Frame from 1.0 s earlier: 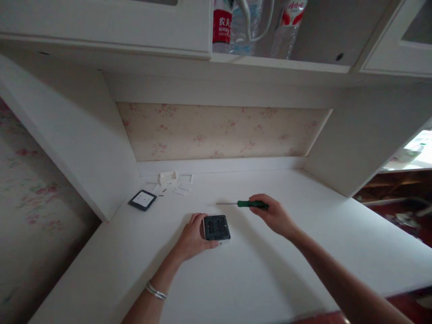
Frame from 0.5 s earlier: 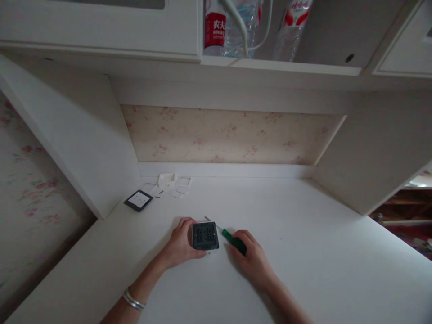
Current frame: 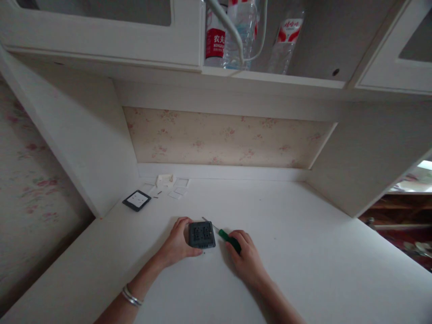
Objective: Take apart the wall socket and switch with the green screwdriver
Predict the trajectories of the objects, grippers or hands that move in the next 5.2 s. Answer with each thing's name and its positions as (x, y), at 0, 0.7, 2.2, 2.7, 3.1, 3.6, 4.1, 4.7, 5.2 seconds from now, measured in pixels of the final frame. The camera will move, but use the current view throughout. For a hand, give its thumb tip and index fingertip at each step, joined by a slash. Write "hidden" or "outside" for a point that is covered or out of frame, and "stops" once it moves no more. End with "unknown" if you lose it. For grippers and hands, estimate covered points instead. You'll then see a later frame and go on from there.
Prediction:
green screwdriver: (226, 237) (240, 246) stops
dark socket module: (201, 234) (198, 226) (201, 226) (200, 227) (200, 227) (198, 228) (199, 229) (200, 228) (203, 227)
left hand: (199, 251)/(194, 223) (198, 242)/(189, 214) (191, 227)/(189, 216) (192, 228)/(190, 220) (192, 230)/(195, 227) (192, 229)/(191, 229) (192, 230)/(193, 231) (192, 230)/(195, 229) (184, 220)/(186, 218)
right hand: (230, 243)/(228, 237) (210, 218)/(202, 217) (213, 225)/(209, 226) (213, 225)/(208, 223) (213, 225)/(209, 223) (207, 231)/(206, 227) (208, 231)/(209, 230) (209, 230)/(209, 229) (211, 228)/(212, 227)

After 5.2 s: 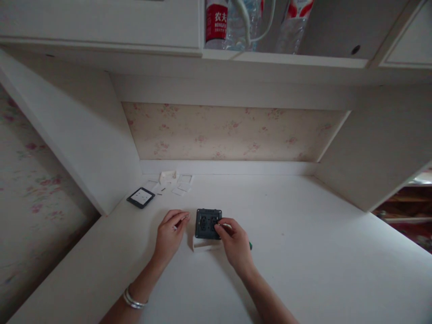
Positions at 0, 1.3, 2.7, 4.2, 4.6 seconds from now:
dark socket module: (208, 224) (214, 215) (165, 201) (194, 192) (205, 183)
white socket mounting box: (206, 244) (206, 244) (206, 244) (206, 244) (204, 232)
left hand: (188, 217)/(190, 215) (204, 202)/(207, 208) (162, 202)/(163, 204) (180, 204)/(183, 206) (204, 238)/(205, 225)
right hand: (217, 225)/(217, 224) (223, 217)/(223, 216) (191, 198)/(189, 199) (204, 190)/(204, 189) (213, 186)/(212, 186)

